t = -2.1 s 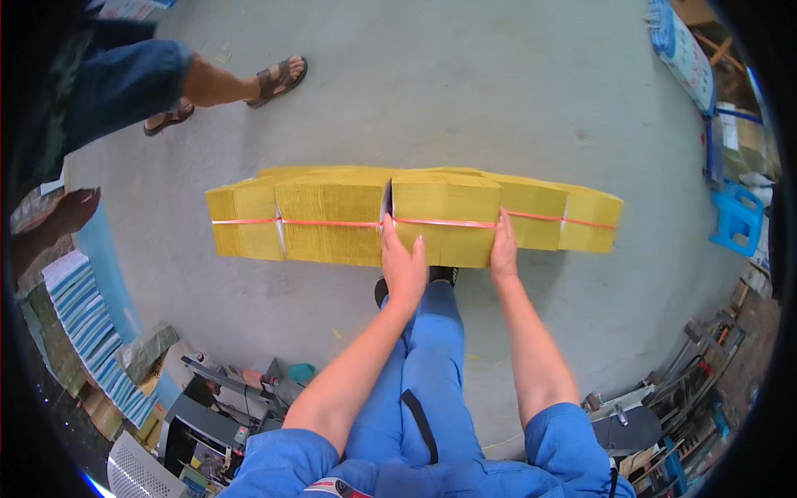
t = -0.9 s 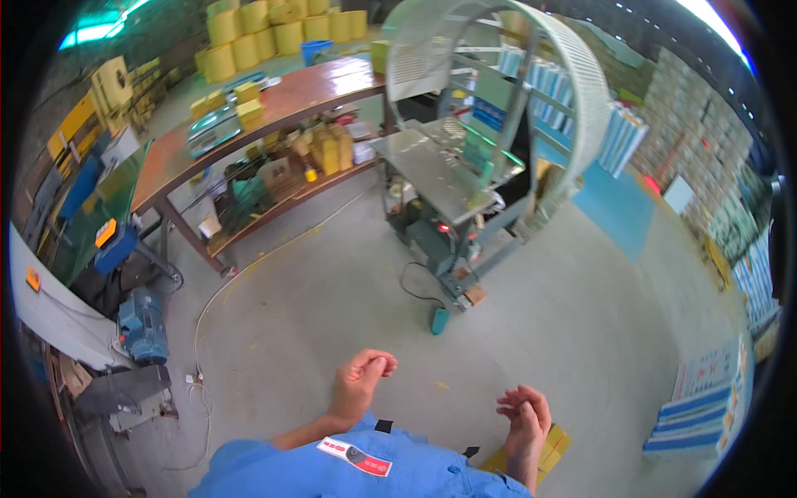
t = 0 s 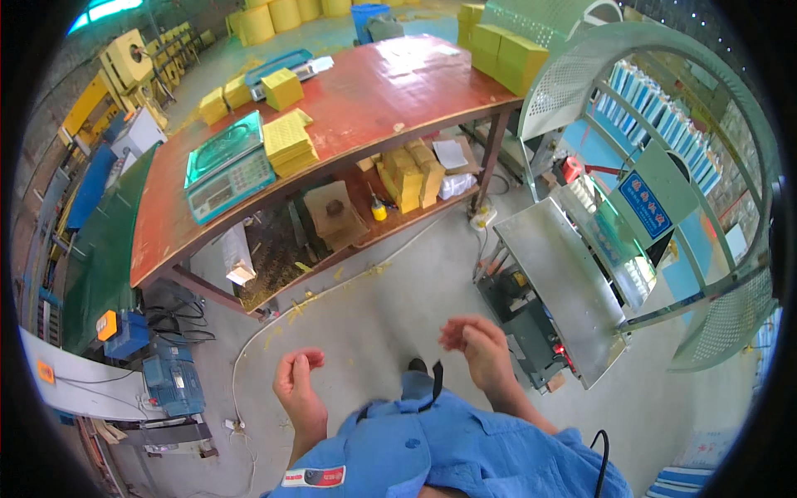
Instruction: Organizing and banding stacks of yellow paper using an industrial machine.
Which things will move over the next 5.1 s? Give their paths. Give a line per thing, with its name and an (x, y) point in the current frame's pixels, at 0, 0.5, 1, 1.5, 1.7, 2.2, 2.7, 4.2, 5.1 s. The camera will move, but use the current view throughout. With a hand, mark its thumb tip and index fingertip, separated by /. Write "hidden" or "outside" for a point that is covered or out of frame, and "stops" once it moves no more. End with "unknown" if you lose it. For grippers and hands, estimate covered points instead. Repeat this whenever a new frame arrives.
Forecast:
white paper sheet: (450, 153) (450, 153) (450, 153) (445, 164) (443, 169) (471, 149) (428, 103) (382, 116) (384, 119)
white paper sheet: hidden hidden hidden hidden (442, 174) (471, 160) (429, 107) (392, 125) (395, 130)
left hand: (301, 359)/(313, 356) (345, 190)/(355, 193) (423, 157)/(428, 162) (445, 168)/(442, 169) (428, 169)/(425, 174) (464, 154)/(466, 158) (425, 102)/(429, 105) (390, 123)/(389, 117) (393, 123)/(391, 124)
right hand: (464, 333)/(451, 321) (446, 191)/(437, 186) (461, 173)/(462, 177) (451, 174)/(455, 174) (443, 172)/(442, 173) (477, 167)/(481, 164) (440, 111)/(436, 109) (397, 122)/(394, 120) (401, 128)/(398, 128)

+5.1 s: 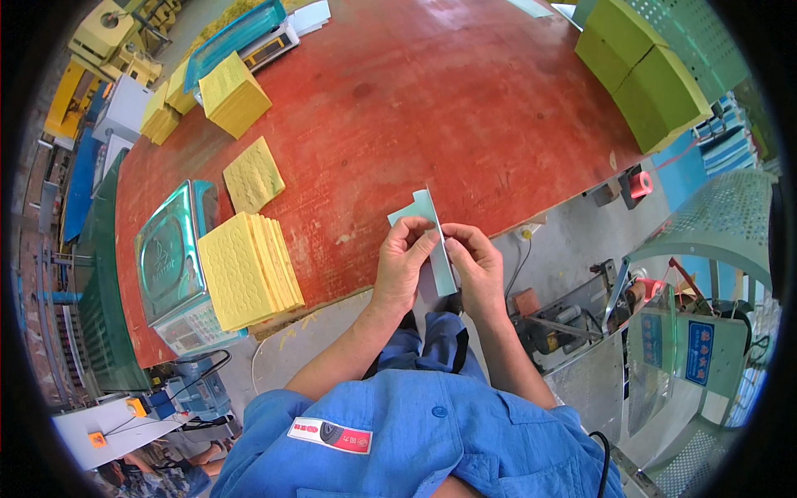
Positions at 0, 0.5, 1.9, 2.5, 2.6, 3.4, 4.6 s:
white paper sheet: (417, 218) (416, 218) (412, 231) (508, 253) (509, 244) (506, 194) (525, 241)
white paper sheet: (437, 247) (439, 248) (449, 248) (510, 237) (512, 229) (516, 193) (543, 262)
left hand: (435, 233)/(431, 225) (439, 238)/(433, 229) (419, 242)/(418, 242) (506, 264)/(506, 262) (505, 256)/(506, 254) (503, 197)/(504, 197) (534, 295)/(531, 282)
right hand: (449, 242)/(444, 232) (449, 241)/(449, 242) (474, 258)/(468, 250) (515, 273)/(520, 265) (514, 265)/(520, 257) (515, 206)/(519, 199) (526, 312)/(541, 287)

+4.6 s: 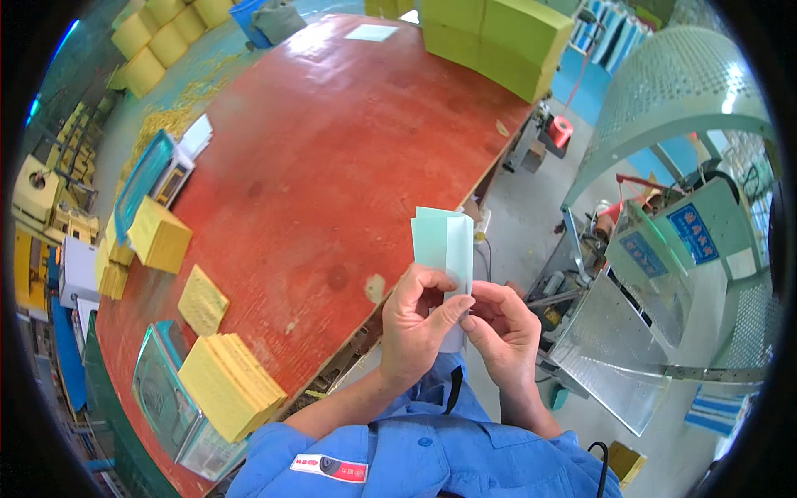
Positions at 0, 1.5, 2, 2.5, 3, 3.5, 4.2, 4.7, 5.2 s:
yellow paper stack: (523, 47) (523, 47) (523, 47) (523, 47) (517, 62) (519, 77) (428, 207) (388, 211) (341, 228)
white paper sheet: (438, 253) outside (531, 16) (543, 6) (541, 27) (543, 37) (450, 172) (319, 183) (258, 220)
white paper sheet: (458, 264) (486, 131) (499, 142) (525, 142) (533, 106) (530, 114) (493, 200) (475, 233) (428, 215)
left hand: (464, 298)/(455, 288) outside (517, 15)/(516, 13) outside (530, 23)/(532, 18) (524, 33)/(532, 27) (429, 180)/(459, 149) (306, 208)/(324, 180) (246, 242)/(264, 225)
right hand: (467, 316)/(471, 286) (514, 143)/(515, 126) (518, 143)/(517, 134) (534, 131)/(535, 128) (545, 99)/(548, 90) (545, 105)/(543, 97) (480, 226)/(471, 212) (462, 231)/(444, 223) (433, 224)/(437, 219)

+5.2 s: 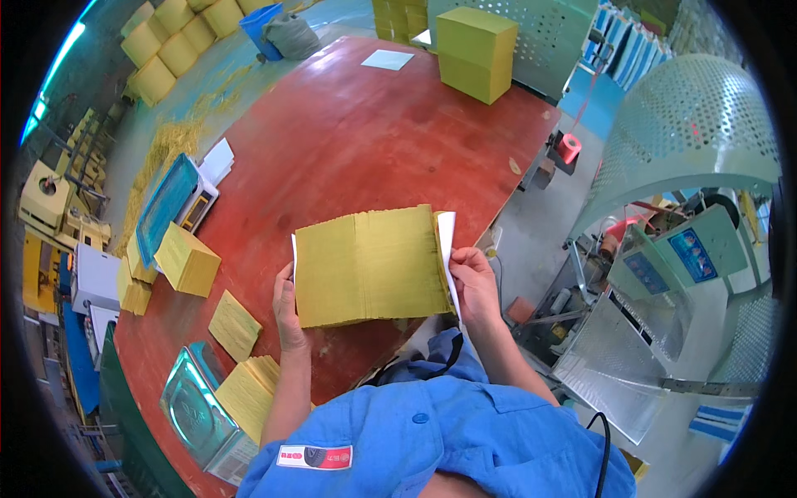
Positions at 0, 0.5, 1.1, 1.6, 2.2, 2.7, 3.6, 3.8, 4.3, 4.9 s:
yellow paper stack: (370, 266) (375, 265) (372, 266) (373, 266) (369, 267) (372, 268) (371, 270) (370, 270) (412, 290) (615, 385)
white paper sheet: (447, 253) (467, 246) (470, 257) (481, 264) (444, 274) (444, 256) (439, 242) (443, 265) (483, 266) hidden
left hand: (285, 280)/(298, 262) (298, 280)/(300, 263) (299, 281)/(300, 264) (299, 281)/(298, 263) (298, 282)/(297, 264) (290, 278)/(297, 264) (290, 278)/(297, 266) (285, 275)/(300, 265) (339, 286)/(358, 275) (593, 356)/(594, 353)
right hand: (451, 261)/(454, 256) (465, 254)/(454, 245) (472, 261)/(459, 253) (472, 266)/(457, 259) (453, 270)/(447, 257) (450, 256)/(443, 247) (452, 271)/(442, 258) (455, 254)/(440, 247) (482, 294)/(481, 273) (642, 400)/(642, 387)

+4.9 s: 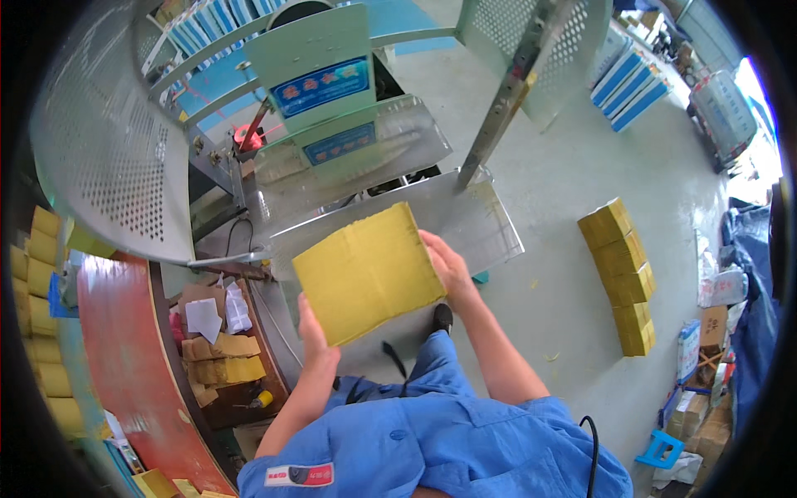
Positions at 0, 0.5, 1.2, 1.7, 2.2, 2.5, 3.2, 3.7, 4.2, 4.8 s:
yellow paper stack: (369, 273) (409, 208) (414, 204) (411, 205) (409, 205) (407, 209) (413, 212) (399, 202) (415, 195) (407, 184)
left hand: (303, 290)/(317, 279) (360, 216)/(361, 214) (368, 211)/(364, 208) unknown
right hand: (422, 242)/(413, 231) (457, 186)/(447, 188) (465, 187)/(453, 187) (486, 192)/(477, 191) (486, 218)/(486, 212) (527, 215)/(521, 217) (465, 198)/(455, 199) (461, 190)/(449, 176) (470, 190)/(464, 184) (422, 183)/(420, 140)

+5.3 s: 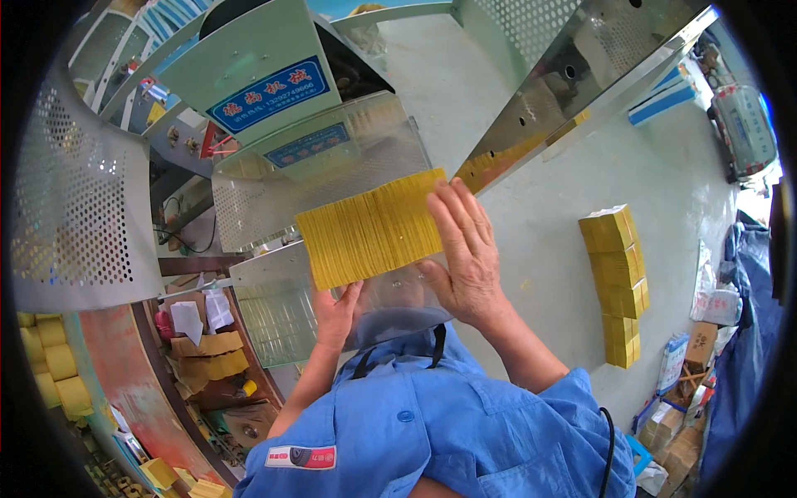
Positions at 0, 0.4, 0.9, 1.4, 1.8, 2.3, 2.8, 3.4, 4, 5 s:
yellow paper stack: (374, 230) (384, 230) (362, 265) (370, 268) (373, 269) (368, 270) (373, 246) (367, 220) (368, 217) (372, 256)
left hand: (360, 282)/(342, 264) (352, 280)/(330, 257) (322, 280)/(312, 261) (290, 278)/(311, 275) (299, 291)/(318, 276) (296, 291)/(314, 274) (306, 259)/(320, 241) (305, 232)/(306, 212) (315, 228)/(320, 214) (316, 276)/(326, 265)
right hand: (408, 266)/(420, 205) (463, 262)/(477, 221) (418, 259)/(424, 230) (437, 232)/(426, 228) (435, 240)/(424, 227) (433, 244)/(418, 220) (433, 222)/(428, 198) (426, 200)/(420, 177) (424, 193)/(415, 176) (430, 221)/(415, 209)

